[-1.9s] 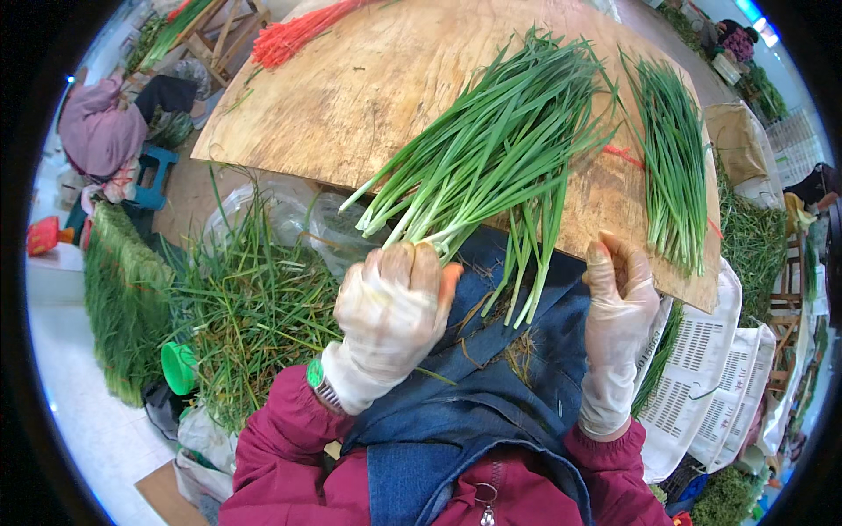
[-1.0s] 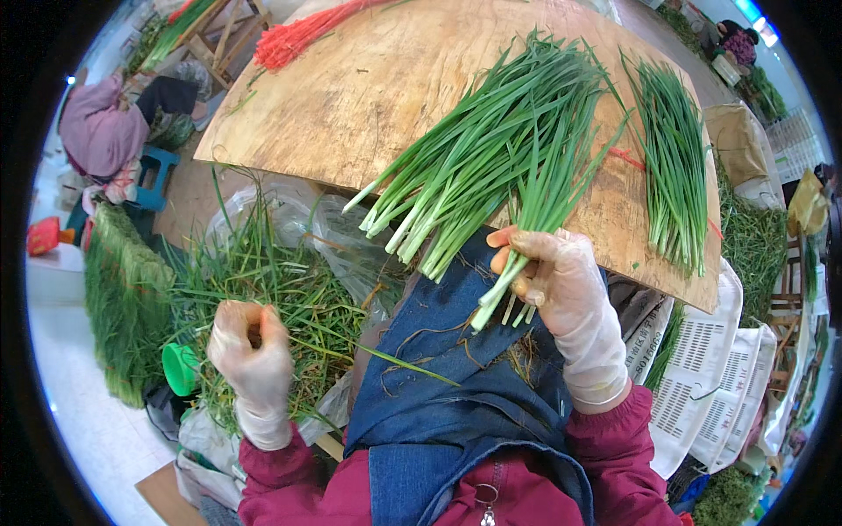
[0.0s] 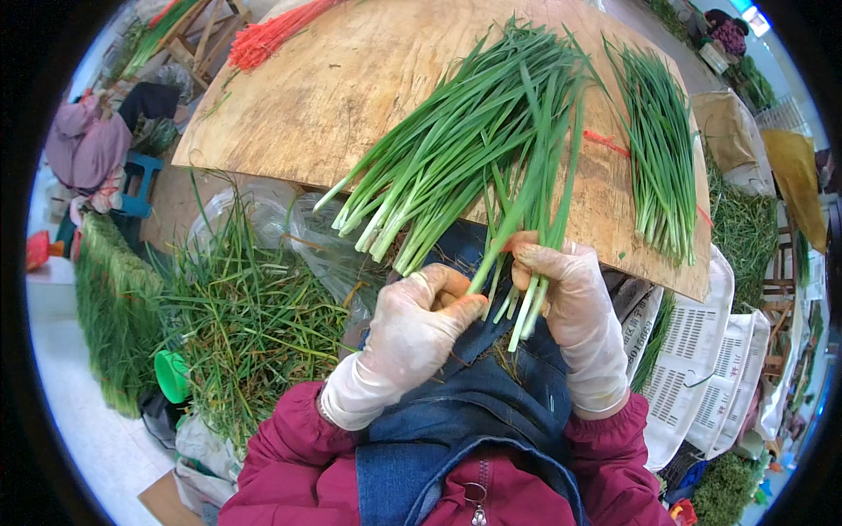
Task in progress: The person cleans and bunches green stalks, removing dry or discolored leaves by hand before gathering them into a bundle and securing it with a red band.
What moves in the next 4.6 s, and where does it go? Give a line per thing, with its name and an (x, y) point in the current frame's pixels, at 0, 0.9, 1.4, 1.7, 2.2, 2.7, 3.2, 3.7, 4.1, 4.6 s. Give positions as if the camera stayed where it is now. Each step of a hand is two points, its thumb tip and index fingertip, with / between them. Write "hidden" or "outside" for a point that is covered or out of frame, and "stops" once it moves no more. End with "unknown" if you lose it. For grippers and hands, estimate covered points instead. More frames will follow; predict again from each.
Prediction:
bunch of green chive stalks: (489, 147) (490, 147) (485, 129) (476, 127) (469, 135) (477, 142) (488, 134) (489, 142) (467, 141) (481, 142)
left hand: (478, 304)/(472, 298) (307, 273)/(303, 254) (412, 242)/(404, 232) (435, 272)/(431, 258) (446, 340)/(430, 330) (398, 319)/(386, 280) (410, 168)/(433, 146) (193, 154)/(205, 138) (191, 332)/(182, 317) (428, 273)/(413, 243)
right hand: (524, 256)/(506, 247) (545, 239)/(539, 254) (475, 229)/(463, 247) (475, 206)/(451, 215) (486, 224)/(463, 209) (508, 217)/(484, 227) (517, 233)/(499, 221) (592, 241)/(555, 219) (601, 233)/(561, 210) (500, 244)/(490, 237)

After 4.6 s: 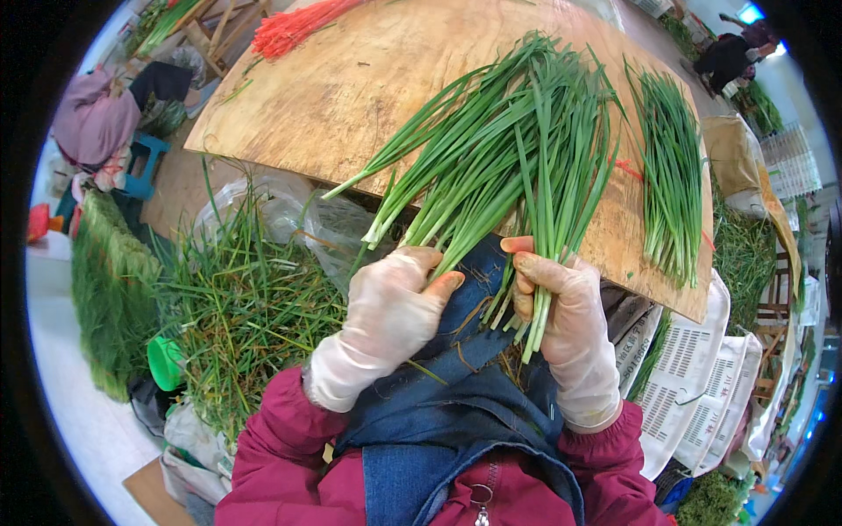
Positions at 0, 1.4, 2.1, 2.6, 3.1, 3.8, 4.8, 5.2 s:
bunch of green chive stalks: (516, 158) (518, 167) (514, 171) (515, 168) (520, 170) (528, 177) (503, 171) (499, 155)
left hand: (451, 281)/(439, 250) (278, 302)/(280, 321) (359, 330)/(357, 340) (381, 323)/(381, 332) (483, 327)/(467, 310) (501, 305)/(501, 314) (400, 283)/(389, 263) (214, 349)/(209, 345)
right hand: (526, 259)/(515, 250) (538, 264)/(530, 250) (544, 268)/(537, 251) (549, 261)/(542, 245) (537, 261)/(530, 251) (531, 282)/(528, 276) (564, 242)/(583, 230) (458, 205)/(492, 189)

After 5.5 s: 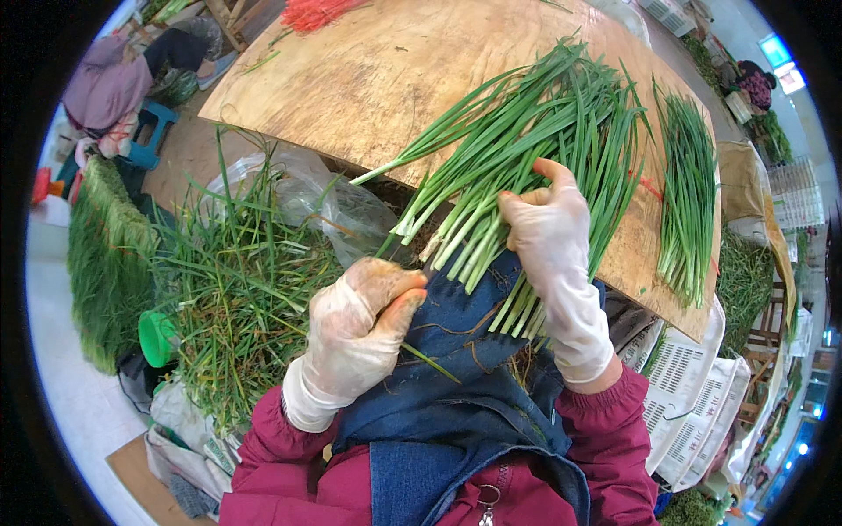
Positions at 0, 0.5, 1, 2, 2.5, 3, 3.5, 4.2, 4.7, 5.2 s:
bunch of green chive stalks: (539, 158) (554, 156) (555, 168) (551, 167) (556, 164) (554, 165) (557, 169) (568, 173) stops
single green chive leaf: hidden (524, 214) (392, 255) hidden hidden hidden hidden hidden hidden hidden
left hand: (415, 293)/(417, 279) (539, 245)/(540, 261) (297, 372)/(294, 372) (439, 261)/(442, 256) (517, 265)/(518, 278) (530, 276)/(525, 270) (521, 274)/(523, 269) (480, 182)/(488, 175) (425, 297)/(407, 260) (492, 257)/(491, 251)
right hand: (504, 193)/(539, 169) (554, 228)/(567, 200) (569, 230)/(575, 206) (537, 240)/(518, 238) (554, 255)/(523, 236) (544, 258)/(538, 242) (521, 298)/(524, 267) (561, 301)/(553, 270) (542, 295)/(544, 269) (525, 232)/(522, 230)

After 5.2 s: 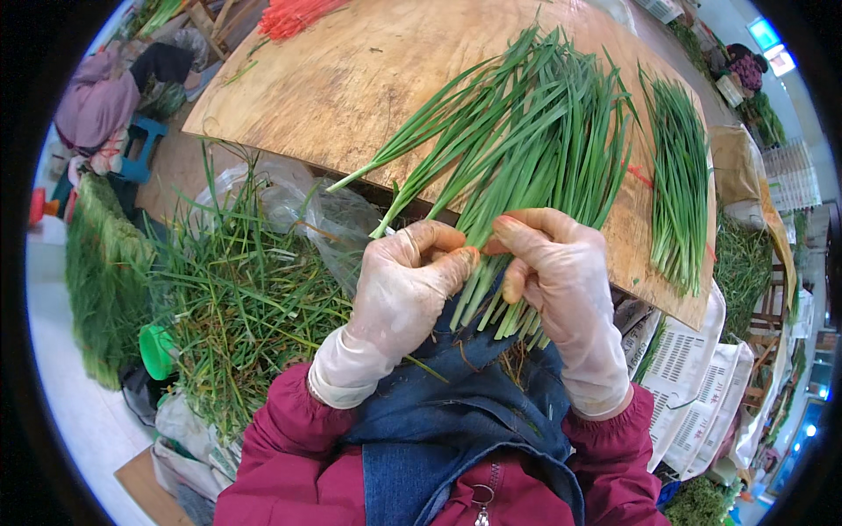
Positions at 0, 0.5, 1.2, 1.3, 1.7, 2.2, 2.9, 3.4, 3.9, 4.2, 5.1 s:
bunch of green chive stalks: (542, 158) (538, 157) (539, 158) (540, 158) (542, 160) (535, 172) (541, 145) (539, 167) (539, 173) (542, 181) (535, 175)
single green chive leaf: (497, 197) (468, 237) (224, 141) stops
left hand: (471, 255)/(470, 249) (404, 334)/(404, 334) (475, 332)/(467, 318) (519, 304)/(511, 308) (504, 287)/(514, 314) (262, 324)/(256, 297) (452, 285)/(458, 263) (257, 275)/(252, 268) (293, 201)/(290, 187) (265, 226)/(253, 220) (428, 246)/(428, 239)
right hand: (502, 228)/(501, 226) (525, 213)/(516, 208) (553, 219)/(530, 197) (550, 221)/(525, 196) (560, 230)/(538, 194) (573, 225)/(557, 213) (466, 207)/(464, 215) (573, 226)/(553, 219) (583, 255)/(572, 244) (631, 299)/(608, 299) (546, 274)/(503, 256)

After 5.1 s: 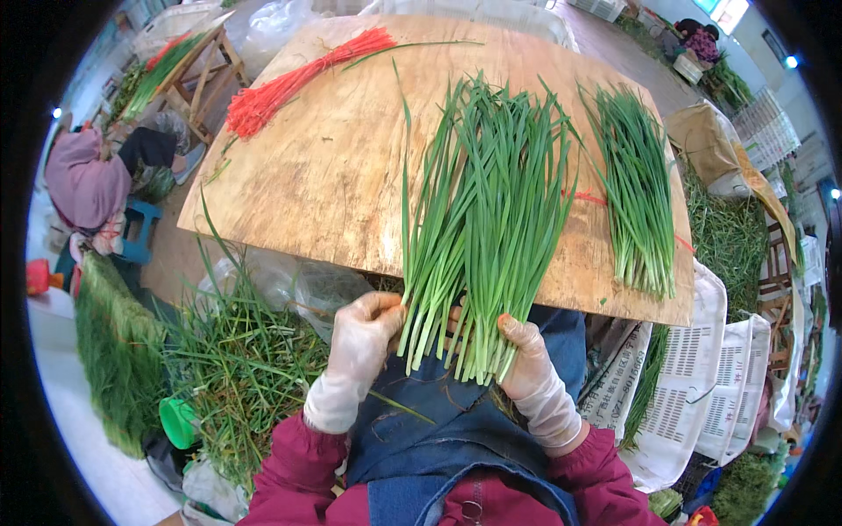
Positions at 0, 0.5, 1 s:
bunch of green chive stalks: (487, 224) (496, 220) (639, 59)
left hand: (399, 309)/(400, 302) (471, 377)/(466, 326) (555, 321)/(569, 291)
right hand: (504, 316)/(467, 306) (477, 326)/(465, 312) (720, 170)/(644, 135)

